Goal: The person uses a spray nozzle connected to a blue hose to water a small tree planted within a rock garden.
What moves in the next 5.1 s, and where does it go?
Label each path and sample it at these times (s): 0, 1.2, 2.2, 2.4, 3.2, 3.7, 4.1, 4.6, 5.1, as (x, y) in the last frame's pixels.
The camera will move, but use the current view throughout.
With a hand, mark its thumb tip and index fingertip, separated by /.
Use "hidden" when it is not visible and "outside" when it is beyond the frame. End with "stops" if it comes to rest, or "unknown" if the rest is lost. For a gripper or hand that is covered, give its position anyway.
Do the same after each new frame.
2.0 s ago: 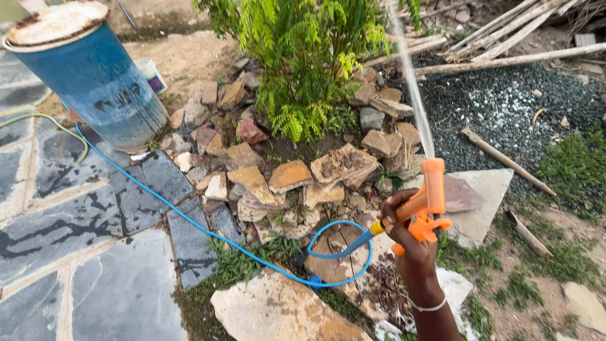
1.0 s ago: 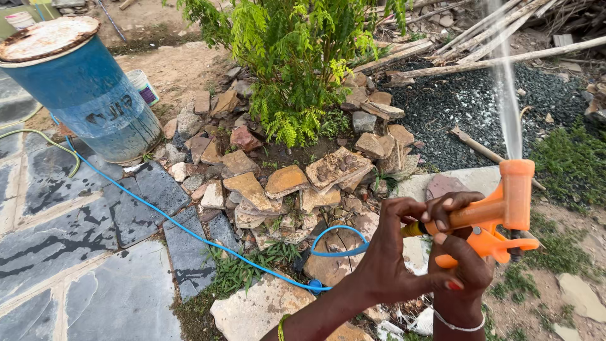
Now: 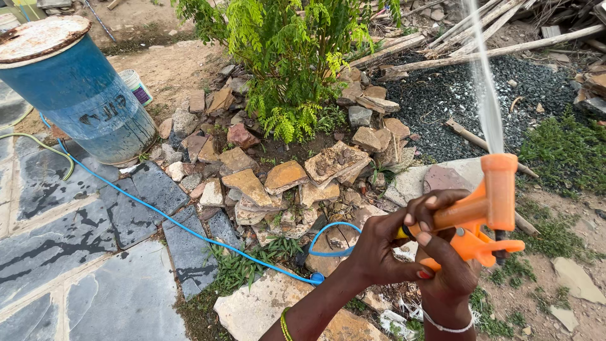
orange spray nozzle: (475, 210) (404, 225) (361, 242) (357, 240) (364, 235) (346, 239) (349, 240) (365, 236) (344, 231)
blue hose: (279, 270) (268, 260) (269, 252) (266, 249) (265, 248) (267, 248) (268, 248) (266, 246) (264, 243)
left hand: (427, 274)/(422, 221) (380, 274)/(381, 259) (346, 284)/(355, 283) (343, 281)/(353, 278) (349, 277)/(357, 271) (339, 280)/(350, 277) (340, 281)/(352, 279) (350, 271)/(360, 267) (335, 272)/(345, 263)
right hand: (425, 240)/(439, 203) (378, 249)/(381, 224) (343, 260)/(343, 245) (338, 260)/(339, 244) (343, 256)/(345, 238) (329, 257)/(328, 244) (333, 259)/(333, 246) (347, 253)/(347, 239) (328, 256)/(326, 239)

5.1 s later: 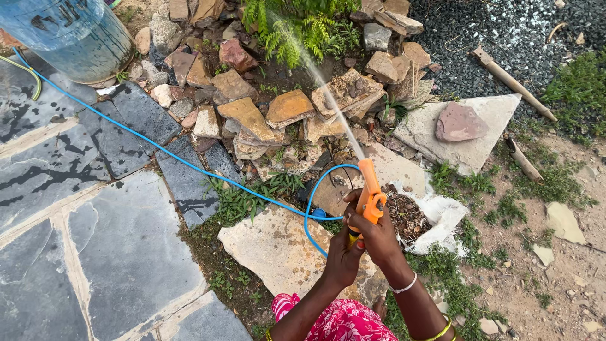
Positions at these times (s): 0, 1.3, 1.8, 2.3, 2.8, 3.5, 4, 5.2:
orange spray nozzle: (369, 194) (388, 198) (425, 209) (454, 202) (484, 212) (479, 209) (504, 212) (567, 228)
blue hose: (278, 204) (286, 209) (300, 217) (324, 219) (346, 224) (348, 226) (354, 230) (373, 236)
left hand: (361, 240)/(366, 225) (379, 254)/(373, 227) (410, 260)/(400, 217) (442, 259)/(427, 220) (470, 261)/(443, 221) (470, 261)/(450, 233) (485, 256)/(461, 223) (536, 279)/(500, 231)
right hand: (350, 221)/(348, 202) (364, 228)/(363, 204) (395, 233)/(397, 211) (424, 227)/(427, 206) (452, 232)/(456, 212) (454, 232)/(456, 212) (472, 229)/(481, 211) (527, 241)/(539, 218)

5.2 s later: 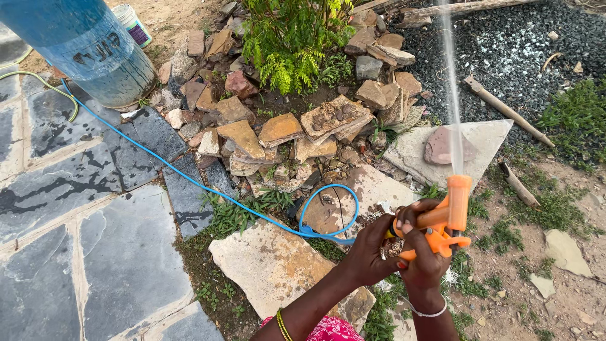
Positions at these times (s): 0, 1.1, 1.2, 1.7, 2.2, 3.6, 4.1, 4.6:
orange spray nozzle: (443, 217) (416, 204) (416, 203) (456, 212) (456, 227) (419, 201) (392, 192) (391, 190)
blue hose: (270, 220) (268, 221) (268, 221) (266, 222) (266, 223) (260, 218) stops
left hand: (406, 263)/(401, 224) (399, 246)/(397, 229) (399, 245)/(398, 229) (416, 262)/(406, 224) (412, 278)/(405, 219) (390, 251)/(385, 218) (365, 243)/(369, 191) (370, 238)/(372, 209)
right hand: (408, 229)/(418, 207) (394, 217)/(394, 199) (395, 217)/(395, 198) (416, 226)/(429, 198) (408, 245)/(425, 212) (384, 223)/(394, 193) (362, 219)/(364, 190) (362, 215)/(365, 194)

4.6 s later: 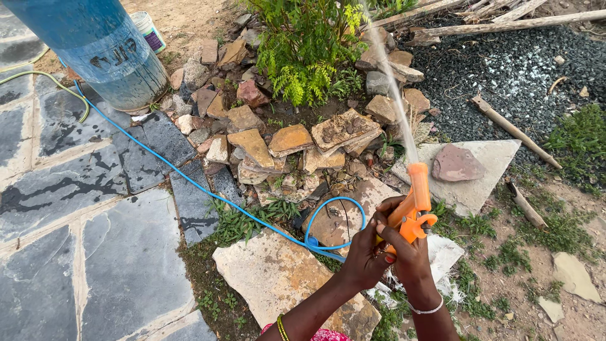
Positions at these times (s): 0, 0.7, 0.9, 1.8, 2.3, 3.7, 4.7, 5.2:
orange spray nozzle: (411, 206) (441, 204) (422, 202) (394, 202) (413, 206) (402, 209) (395, 197) (372, 198)
blue hose: (276, 229) (275, 229) (274, 230) (274, 226) (274, 227) (267, 231) (249, 225) (239, 223)
left hand: (391, 253)/(390, 224) (412, 249)/(408, 221) (399, 248)/(399, 221) (376, 247)/(378, 221) (394, 249)/(391, 213) (382, 249)/(383, 222) (362, 238)/(371, 213) (342, 236)/(353, 222)
right hand: (381, 230)/(385, 209) (407, 223)/(411, 205) (393, 222)/(397, 206) (366, 223)/(371, 209) (384, 227)/(388, 209) (373, 226)/(379, 211) (365, 213)/(373, 191) (353, 217)/(350, 195)

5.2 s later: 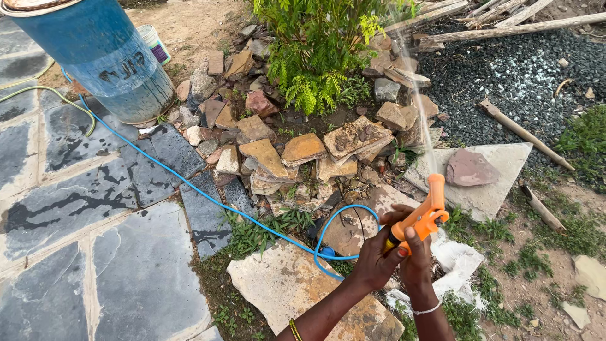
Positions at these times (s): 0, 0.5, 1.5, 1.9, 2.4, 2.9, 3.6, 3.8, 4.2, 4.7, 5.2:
orange spray nozzle: (426, 210) (423, 206) (507, 184) (524, 189) (523, 187) (591, 185) (588, 146) (552, 138) (511, 147) (484, 163) (482, 184)
blue hose: (288, 240) (283, 236) (306, 228) (315, 227) (315, 228) (317, 229) (318, 233) (315, 233) (315, 232) (308, 230) (307, 230)
left hand: (402, 250)/(402, 234) (397, 246)/(395, 232) (472, 226)/(450, 184) (484, 236)/(464, 192) (478, 225)/(462, 203) (503, 204)/(490, 200) (486, 184)/(486, 172) (466, 191)/(468, 177) (458, 192)/(458, 166) (447, 206)/(448, 199) (446, 223)/(447, 225)
right hand: (409, 230)/(398, 207) (397, 225)/(393, 213) (464, 210)/(473, 179) (487, 223)/(492, 184) (485, 225)/(494, 183) (545, 206)/(567, 162) (542, 174)/(557, 129) (510, 178)/(516, 139) (477, 187)/(482, 137) (458, 188)/(454, 161) (455, 204)/(457, 183)

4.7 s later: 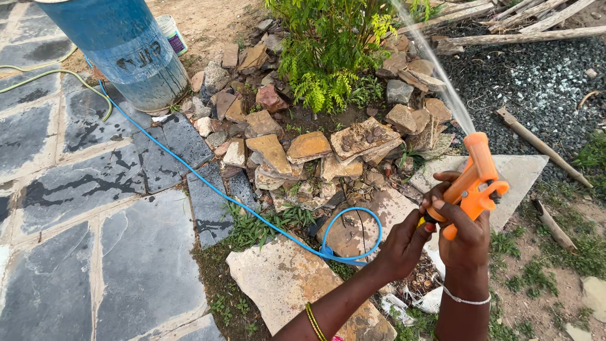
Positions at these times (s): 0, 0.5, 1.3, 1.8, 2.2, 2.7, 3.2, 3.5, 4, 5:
orange spray nozzle: (472, 182) (472, 203) (437, 203) (444, 207) (462, 211) (461, 211) (447, 214) (439, 212) (442, 214) (507, 227)
left hand: (431, 223)/(435, 215) (432, 240)/(435, 242) (417, 244)/(421, 232) (420, 244)/(423, 233) (423, 240)/(420, 241) (421, 251)/(420, 233) (433, 271)/(421, 232) (430, 264)/(423, 233) (432, 267)/(422, 237) (464, 275)/(441, 238)
right hand: (441, 206)/(441, 178) (441, 222)/(445, 199) (414, 224)/(412, 206) (419, 230)/(418, 207) (429, 236)/(432, 208) (426, 236)/(429, 209) (419, 239)/(418, 212) (415, 240)/(412, 214) (417, 243)/(416, 215) (461, 241)/(472, 215)

